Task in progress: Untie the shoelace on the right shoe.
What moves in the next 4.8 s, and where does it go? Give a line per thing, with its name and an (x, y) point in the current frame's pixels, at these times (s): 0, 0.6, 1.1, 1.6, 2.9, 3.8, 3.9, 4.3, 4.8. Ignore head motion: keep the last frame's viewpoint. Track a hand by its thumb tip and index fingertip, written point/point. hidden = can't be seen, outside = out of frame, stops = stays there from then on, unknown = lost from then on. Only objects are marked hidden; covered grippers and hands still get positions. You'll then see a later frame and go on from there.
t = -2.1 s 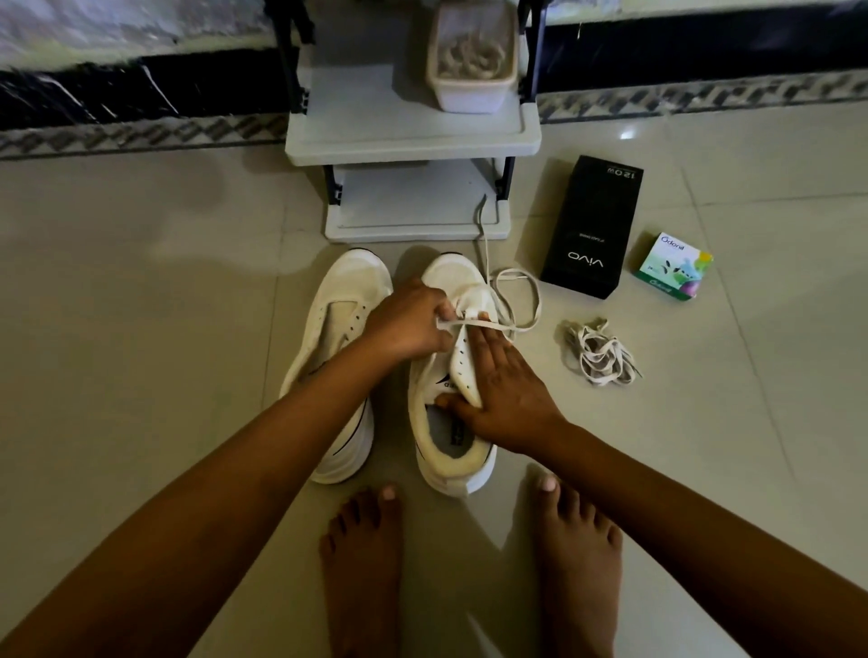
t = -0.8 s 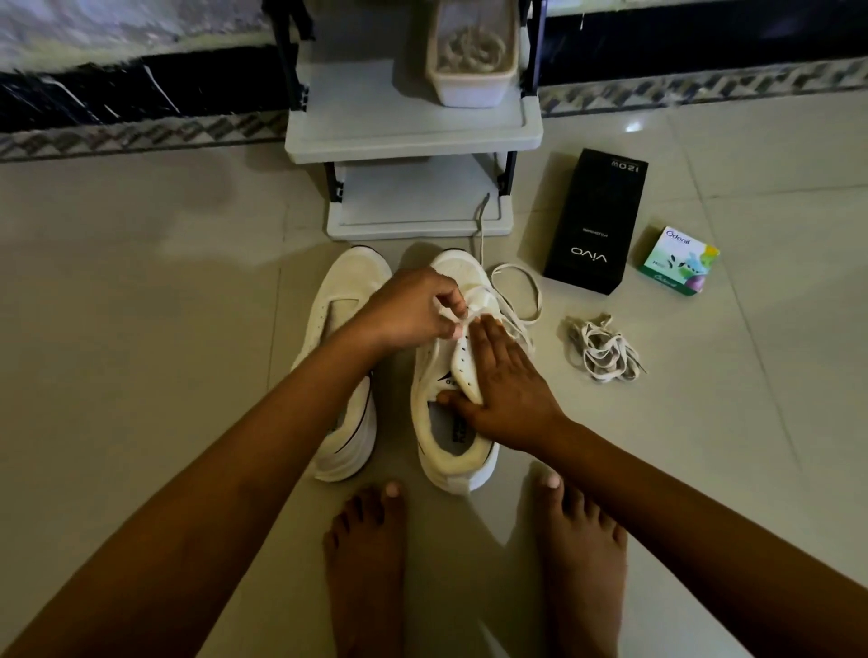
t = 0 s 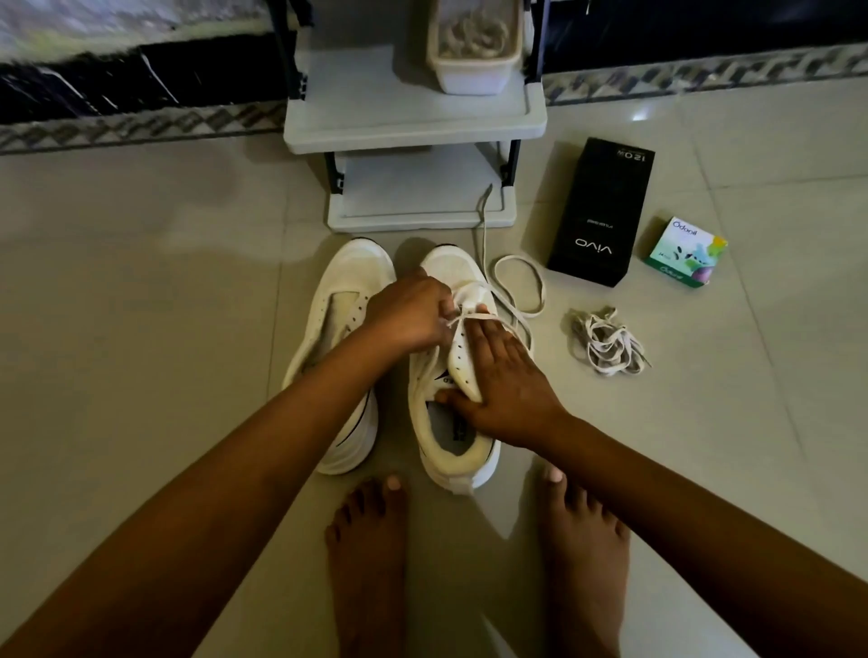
off-white flat shoelace: (505, 294) (503, 284) (501, 289) (509, 299) (510, 297) (491, 266) (490, 267) (458, 240) (477, 288)
left hand: (450, 331)/(453, 308) (482, 275)/(484, 264) (443, 311)/(444, 298) (447, 335)/(452, 297) (451, 316)/(450, 320) (444, 371)/(431, 305) (450, 373)/(432, 301) (458, 380)/(440, 320) (455, 378)/(431, 303)
right hand: (437, 389)/(470, 309) (438, 390)/(470, 308) (437, 390)/(470, 308) (434, 391)/(468, 308) (434, 388)/(464, 312) (472, 319)/(476, 314) (474, 317)/(476, 316) (469, 205)/(456, 209) (458, 305)/(469, 319)

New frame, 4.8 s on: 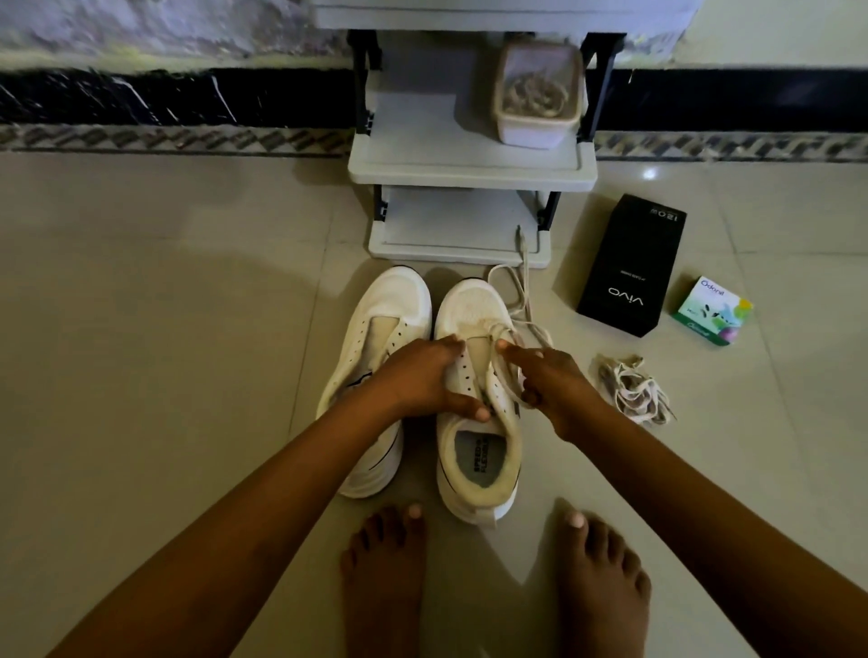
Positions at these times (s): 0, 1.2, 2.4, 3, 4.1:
off-white flat shoelace: (515, 326) (512, 319) (520, 344) (517, 328) (527, 333)
right hand: (497, 341)/(504, 355) (511, 317)/(515, 327) (513, 313)/(522, 320) (511, 333)/(516, 334) (516, 334)/(515, 342)

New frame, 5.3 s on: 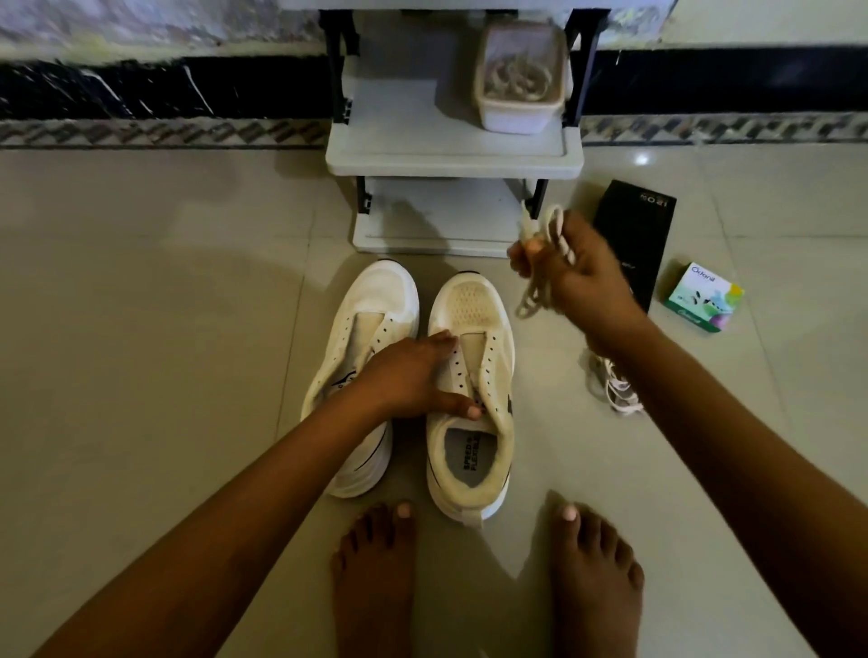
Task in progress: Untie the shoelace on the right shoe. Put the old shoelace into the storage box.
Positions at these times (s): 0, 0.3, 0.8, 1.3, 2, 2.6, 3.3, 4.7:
off-white flat shoelace: (545, 255) (583, 318) (621, 367) (639, 396) stops
small white plastic storage box: (521, 84) (521, 84) (521, 84) (521, 84) (525, 91) (538, 92) outside (700, 172)
translucent lid with beige rim: (522, 65) (522, 65) (522, 65) (522, 65) (527, 77) (540, 74) outside (516, 177)
coiled bunch of white shoelaces: (519, 77) (519, 77) (519, 77) (519, 77) (527, 77) (542, 90) outside (665, 188)
left hand: (482, 409)/(462, 328) (483, 409)/(461, 328) (496, 388)/(474, 313) (509, 233)/(509, 202) (499, 107)/(495, 92) (518, 107)/(529, 72) unknown
right hand: (530, 237)/(519, 230) (577, 295)/(570, 290) (624, 356)/(627, 352) (598, 250)/(600, 229) (537, 215)/(560, 144) (540, 197)/(559, 147) outside outside/(651, 105)

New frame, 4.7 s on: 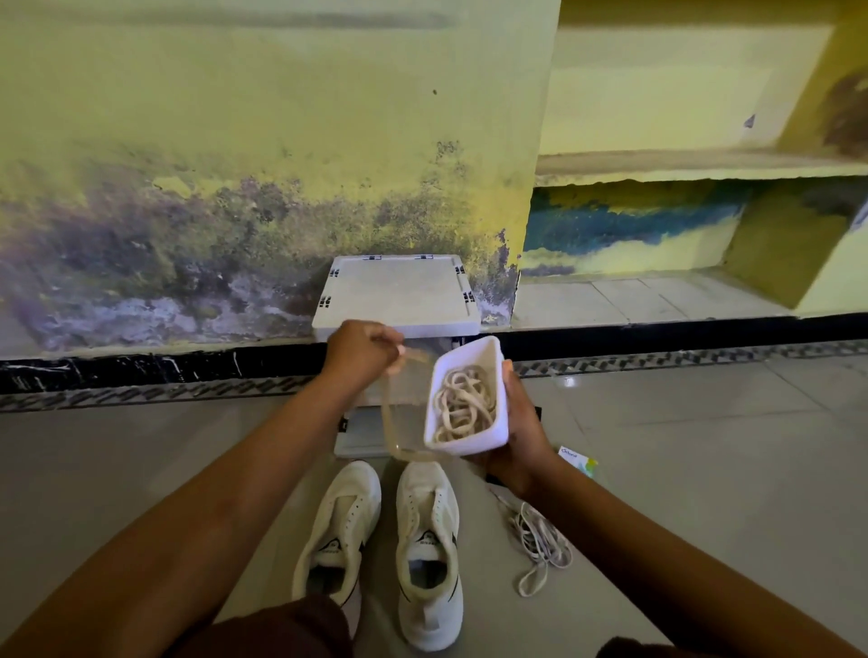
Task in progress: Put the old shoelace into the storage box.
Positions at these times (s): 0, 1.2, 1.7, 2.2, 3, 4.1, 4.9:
small white plastic storage box: (468, 397) (537, 517) (476, 462) (443, 461) (351, 446) (398, 446) (570, 478)
translucent lid with beige rim: (411, 403) (494, 577) stops
coiled bunch of white shoelaces: (464, 403) (532, 522) (477, 466) (446, 470) (240, 508) (253, 542) (253, 542)
left hand: (397, 353)/(403, 349) (487, 482)/(497, 476) (477, 483)/(490, 440) (444, 459)/(457, 448) (231, 509)/(237, 504) (317, 467)/(325, 459) (545, 556)/(547, 512)
right hand: (501, 361)/(451, 379) (558, 495)/(525, 500) (504, 434)/(465, 441) (464, 436)/(434, 441) (367, 420)/(338, 427) (414, 420)/(389, 430) (594, 467)/(569, 462)

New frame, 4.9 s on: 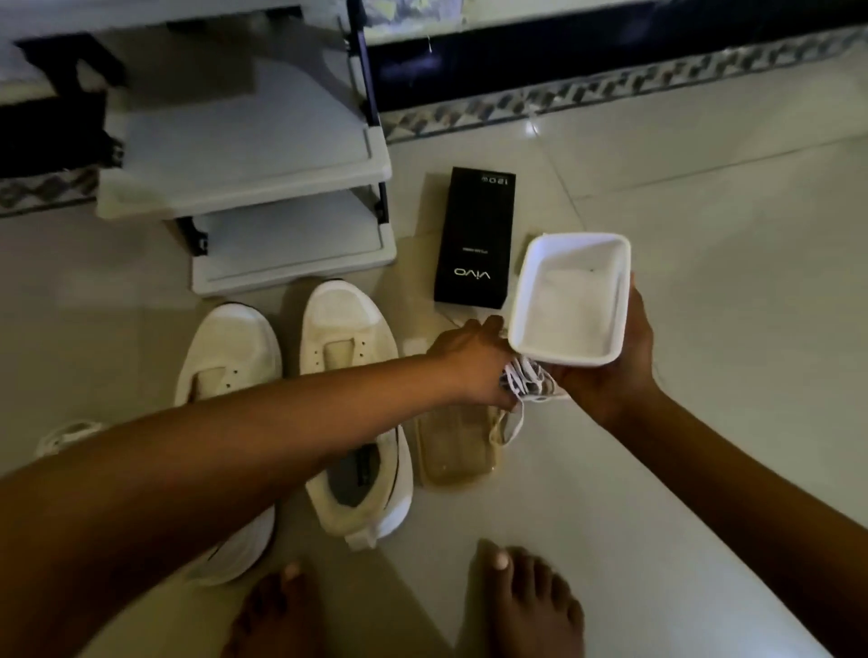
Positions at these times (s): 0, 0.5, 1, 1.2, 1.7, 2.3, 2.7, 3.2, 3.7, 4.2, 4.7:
off-white flat shoelace: (526, 384) (521, 375) (338, 210) (362, 279) (409, 333) (489, 345) (514, 356) (543, 350) (490, 342) (467, 341) (463, 319)
bundled off-white shoelace: (534, 380) (529, 375) (303, 200) (332, 272) (398, 339) (488, 351) (515, 361) (544, 355) (490, 347) (466, 345) (462, 322)
small white plastic storage box: (571, 298) (577, 289) (470, 297) (409, 318) (390, 344) (488, 344) (514, 356) (543, 348) (485, 340) (473, 329) (461, 319)
translucent lid with beige rim: (456, 440) (456, 440) (456, 440) (456, 440) (456, 440) (456, 440) (456, 440) (471, 407) (431, 334) (441, 328) (456, 315)
left hand: (524, 403)/(525, 338) (510, 362)/(513, 344) (340, 231)/(338, 212) (368, 297)/(365, 280) (418, 356)/(421, 313) (400, 333)/(420, 321) (447, 441)/(434, 348) (459, 386)/(450, 371) (469, 283)/(457, 286) (445, 309)/(444, 264) (459, 309)/(433, 240)
right hand: (615, 277)/(571, 273) (622, 281)/(582, 272) (520, 272)/(474, 266) (461, 286)/(400, 279) (442, 314)/(387, 308) (528, 314)/(475, 308) (552, 324)/(501, 317) (585, 323)/(539, 308) (531, 316)/(487, 305) (514, 305)/(463, 293) (505, 291)/(460, 280)

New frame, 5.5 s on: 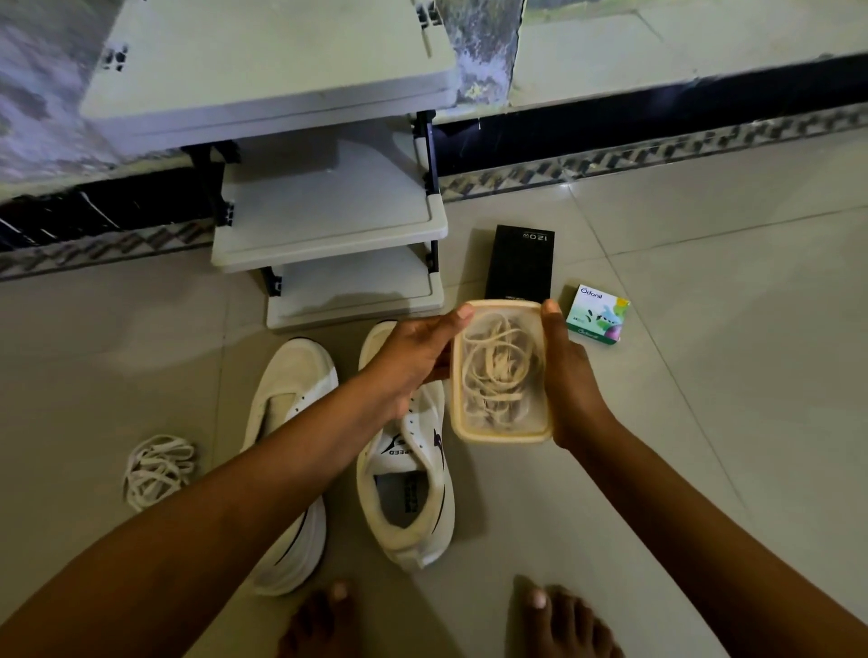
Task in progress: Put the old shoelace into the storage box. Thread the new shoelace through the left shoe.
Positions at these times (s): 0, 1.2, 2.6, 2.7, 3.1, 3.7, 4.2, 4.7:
off-white flat shoelace: (498, 370) (471, 303) (366, 168) stops
bundled off-white shoelace: (498, 373) (471, 306) (366, 169) stops
small white plastic storage box: (502, 373) (471, 306) (366, 175) stops
translucent lid with beige rim: (502, 370) (471, 303) (364, 165) stops
coiled bunch of white shoelaces: (160, 471) (160, 471) (160, 471) (160, 471) (160, 471) (160, 471) (154, 472) outside
left hand: (472, 309)/(478, 340) (453, 343)/(452, 327) (347, 183)/(343, 183) (346, 184)/(345, 184) (291, 244)/(287, 223) (103, 460)/(108, 444) (110, 439)/(119, 430) outside
right hand: (547, 303)/(506, 328) (520, 281)/(478, 294) (383, 270)/(401, 208) (377, 269)/(402, 208) (320, 286)/(327, 230) (145, 432)/(146, 382) (166, 426)/(171, 381) outside/(6, 267)

